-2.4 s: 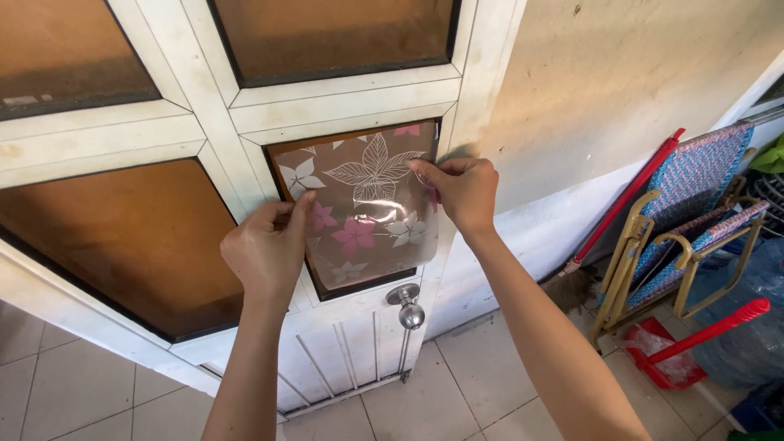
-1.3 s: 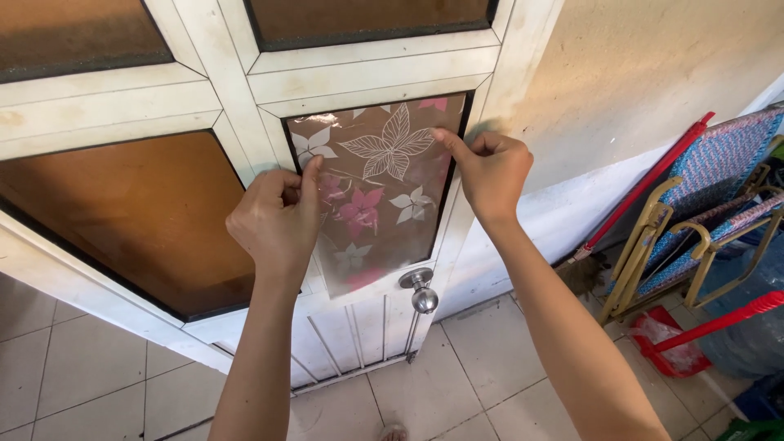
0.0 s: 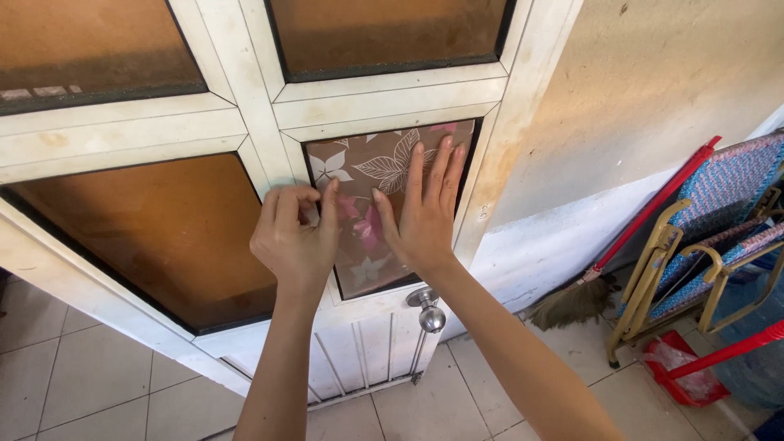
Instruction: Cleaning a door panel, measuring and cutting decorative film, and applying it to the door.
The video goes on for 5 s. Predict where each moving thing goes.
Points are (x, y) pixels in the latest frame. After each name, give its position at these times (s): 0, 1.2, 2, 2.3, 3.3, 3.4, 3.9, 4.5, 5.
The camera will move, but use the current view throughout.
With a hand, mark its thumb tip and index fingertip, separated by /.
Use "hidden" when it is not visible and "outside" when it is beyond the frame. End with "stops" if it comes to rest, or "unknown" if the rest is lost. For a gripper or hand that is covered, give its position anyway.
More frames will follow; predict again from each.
smaller floral film sheet: (386, 206) (393, 205) (392, 205) (393, 204) (497, 269) (539, 288) outside outside outside
left hand: (332, 181)/(320, 201) (351, 143)/(334, 168) (377, 166)/(344, 153) (383, 189)/(363, 170) (518, 302)/(516, 293) (547, 300)/(559, 304) (744, 398)/(706, 338) outside outside
right hand: (376, 191)/(419, 143) (362, 257)/(348, 237) (378, 296)/(365, 276) (413, 288)/(397, 283) (517, 314)/(543, 283) (557, 339)/(611, 307) outside outside outside

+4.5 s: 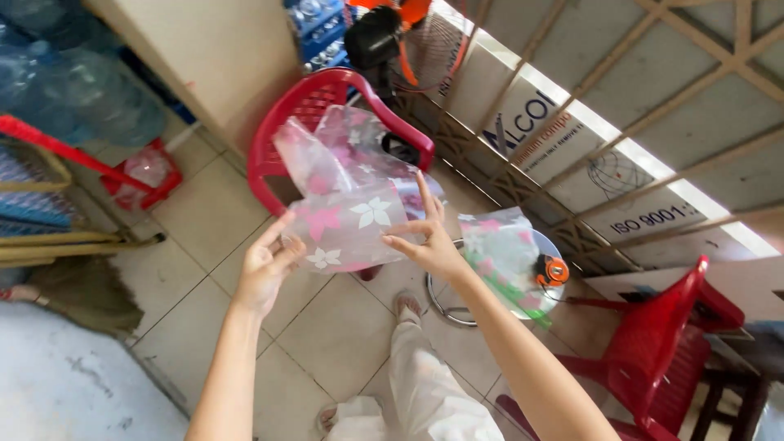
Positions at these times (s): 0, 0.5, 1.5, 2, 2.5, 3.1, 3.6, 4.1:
smaller floral film sheet: (348, 228) (507, 185) (531, 276) (499, 288) (497, 282) (497, 282) hidden hidden
wider floral film sheet: (502, 260) (502, 260) (489, 221) (415, 195) (419, 175) (293, 196) outside outside
left hand: (305, 245)/(288, 215) (436, 190)/(429, 181) (496, 226)/(492, 233) (392, 196)/(395, 202) (409, 194)/(408, 194) (272, 225)/(276, 217) outside outside
right hand: (383, 241)/(382, 232) (549, 182)/(550, 180) (552, 275)/(567, 268) (531, 291)/(536, 292) (483, 204)/(493, 199) (327, 149)/(326, 144) outside/(9, 327) outside

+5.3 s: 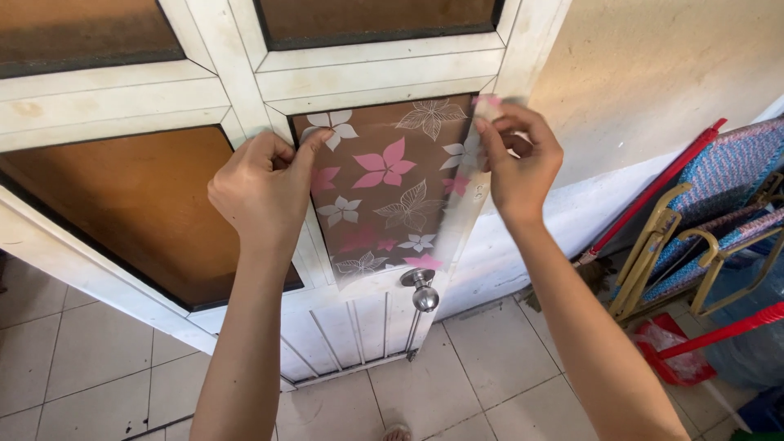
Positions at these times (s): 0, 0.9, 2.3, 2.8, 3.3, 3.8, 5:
wider floral film sheet: (394, 190) (391, 190) (394, 188) (396, 188) (391, 184) (393, 183) (391, 174)
left hand: (325, 131)/(290, 167) (317, 131)/(285, 170) (318, 132)/(285, 169) (321, 133)/(289, 170) (319, 133)/(293, 170) (335, 145)/(323, 175) (383, 167)/(364, 127)
right hand: (481, 119)/(497, 108) (366, 267)/(335, 274) (353, 266)/(331, 257) (355, 265)/(335, 250) (346, 244)/(342, 202) (345, 220)/(338, 167) (381, 166)/(424, 112)

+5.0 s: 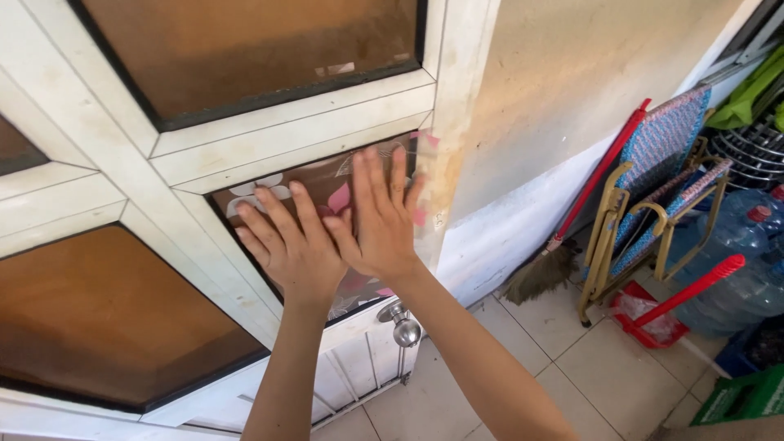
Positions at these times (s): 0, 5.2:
wider floral film sheet: (337, 223) (349, 270)
left hand: (328, 215)/(299, 178) (373, 246)/(333, 200)
right hand: (324, 217)/(359, 153) outside

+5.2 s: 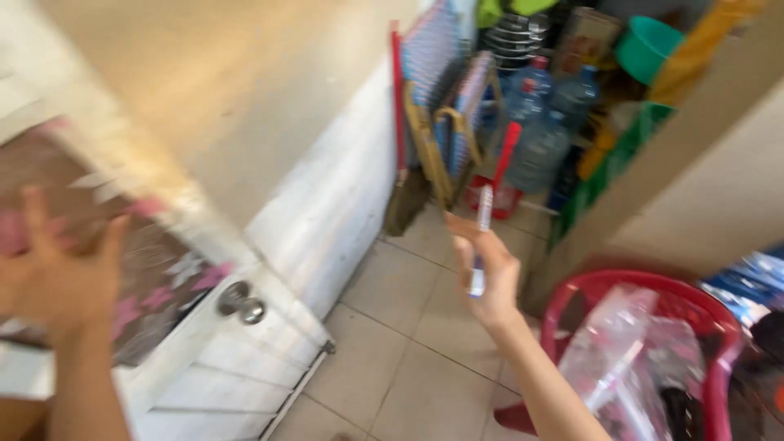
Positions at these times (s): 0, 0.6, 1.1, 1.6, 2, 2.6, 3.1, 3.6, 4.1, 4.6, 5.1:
wider floral film sheet: (104, 251) (45, 249) (70, 247) (58, 249) (44, 251) (76, 247) (83, 243) (93, 242) (117, 234) stops
blue and white pen: (481, 241) (91, 237) (105, 240) (56, 252) (46, 255) (132, 306) (140, 325) hidden hidden hidden hidden
left hand: (126, 219)/(26, 189) (68, 237)/outside (22, 283)/outside outside outside outside outside (104, 267)/(57, 224) (88, 230)/(12, 197) (125, 243)/(25, 200) (120, 249)/(13, 201)
right hand: (461, 241)/(450, 230) (77, 256)/(29, 239) (80, 281)/(35, 246) (36, 288)/outside (19, 312)/outside (131, 334)/(99, 331) (140, 360)/(99, 342) (115, 345)/(103, 327) (159, 343)/(159, 327) (164, 334)/(144, 303) (162, 338)/(130, 329)

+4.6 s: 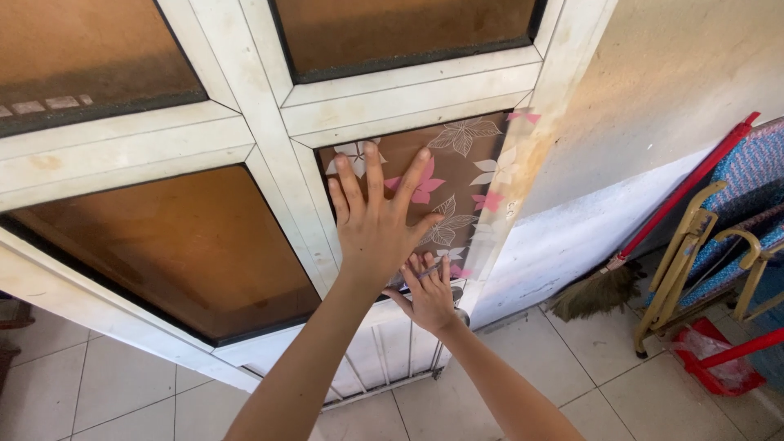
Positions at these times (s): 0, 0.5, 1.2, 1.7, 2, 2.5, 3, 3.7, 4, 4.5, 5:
blue and white pen: hidden hidden hidden (519, 265) (523, 246) (448, 208) (491, 228) (474, 214) (476, 220) (482, 237) (479, 223)
left hand: (440, 217)/(425, 154) (433, 219)/(421, 151) (450, 207)/(438, 148) (447, 215)/(461, 158) (454, 214)/(463, 158) (438, 196)/(442, 158) (457, 209)/(456, 161) (458, 209)/(467, 158) (448, 209)/(471, 164) (418, 187)/(463, 161) (475, 206)/(465, 156)
right hand: (386, 292)/(397, 262) (375, 290)/(366, 270) (381, 291)/(384, 276) (446, 296)/(503, 270) (451, 297)/(507, 259) (396, 220)/(426, 175) (423, 227)/(454, 212) (463, 201)/(475, 196) (452, 211)/(476, 202) (478, 225)/(485, 209) (474, 208)/(482, 191)

